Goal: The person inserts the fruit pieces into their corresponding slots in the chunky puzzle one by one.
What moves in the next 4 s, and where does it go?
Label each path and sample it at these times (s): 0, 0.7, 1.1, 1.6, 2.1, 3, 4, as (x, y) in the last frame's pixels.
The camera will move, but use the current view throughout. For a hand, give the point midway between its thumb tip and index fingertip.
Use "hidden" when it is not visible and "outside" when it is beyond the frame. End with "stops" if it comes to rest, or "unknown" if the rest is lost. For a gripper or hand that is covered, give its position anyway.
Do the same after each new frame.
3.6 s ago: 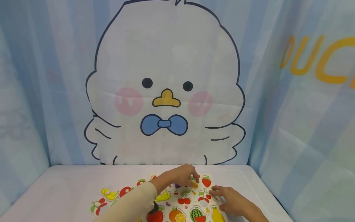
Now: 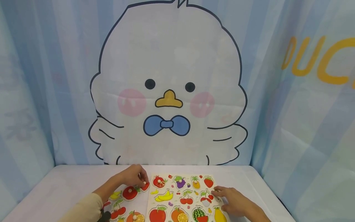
red strawberry puzzle piece: (145, 186) (145, 184) (148, 181) (156, 181) (166, 179) (191, 182) (206, 181)
left hand: (149, 183) (149, 181) (151, 179) (159, 177) (170, 177) (193, 179) (208, 179)

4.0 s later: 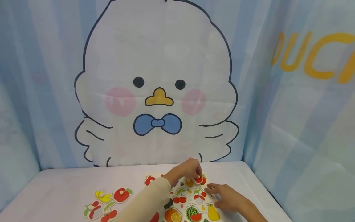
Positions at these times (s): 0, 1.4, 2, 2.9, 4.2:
left hand: (200, 177) (204, 178) (204, 178) (193, 177) (134, 189)

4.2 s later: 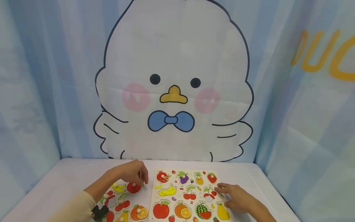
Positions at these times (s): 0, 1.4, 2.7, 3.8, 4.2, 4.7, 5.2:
yellow banana puzzle piece: (118, 187) (119, 188) (126, 186) (147, 187) (154, 188) (161, 191) (167, 191)
left hand: (147, 183) (119, 186) (125, 184) (146, 185) (153, 187) (162, 188) (167, 189)

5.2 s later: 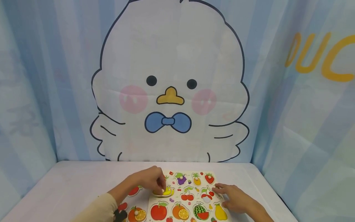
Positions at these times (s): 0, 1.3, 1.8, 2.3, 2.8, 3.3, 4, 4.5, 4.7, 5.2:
left hand: (165, 190) (169, 191) (168, 191) (162, 191) (146, 193) (133, 198) (122, 203) (122, 203) (122, 203) (124, 201)

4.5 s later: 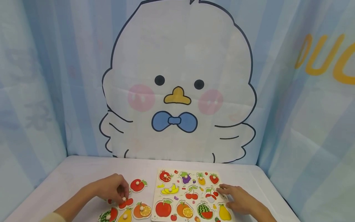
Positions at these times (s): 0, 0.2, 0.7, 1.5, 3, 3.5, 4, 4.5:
red cherries puzzle piece: (125, 202) (126, 202) (127, 201) (136, 198) (168, 193) (179, 192) (185, 194) (189, 193)
left hand: (128, 198) (128, 198) (130, 196) (140, 193) (171, 188) (181, 188) (187, 190) (191, 190)

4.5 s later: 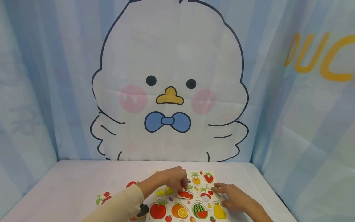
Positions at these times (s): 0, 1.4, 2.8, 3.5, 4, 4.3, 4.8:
left hand: (186, 190) (188, 192) (188, 192) (173, 187) (154, 186) (140, 188) (120, 195)

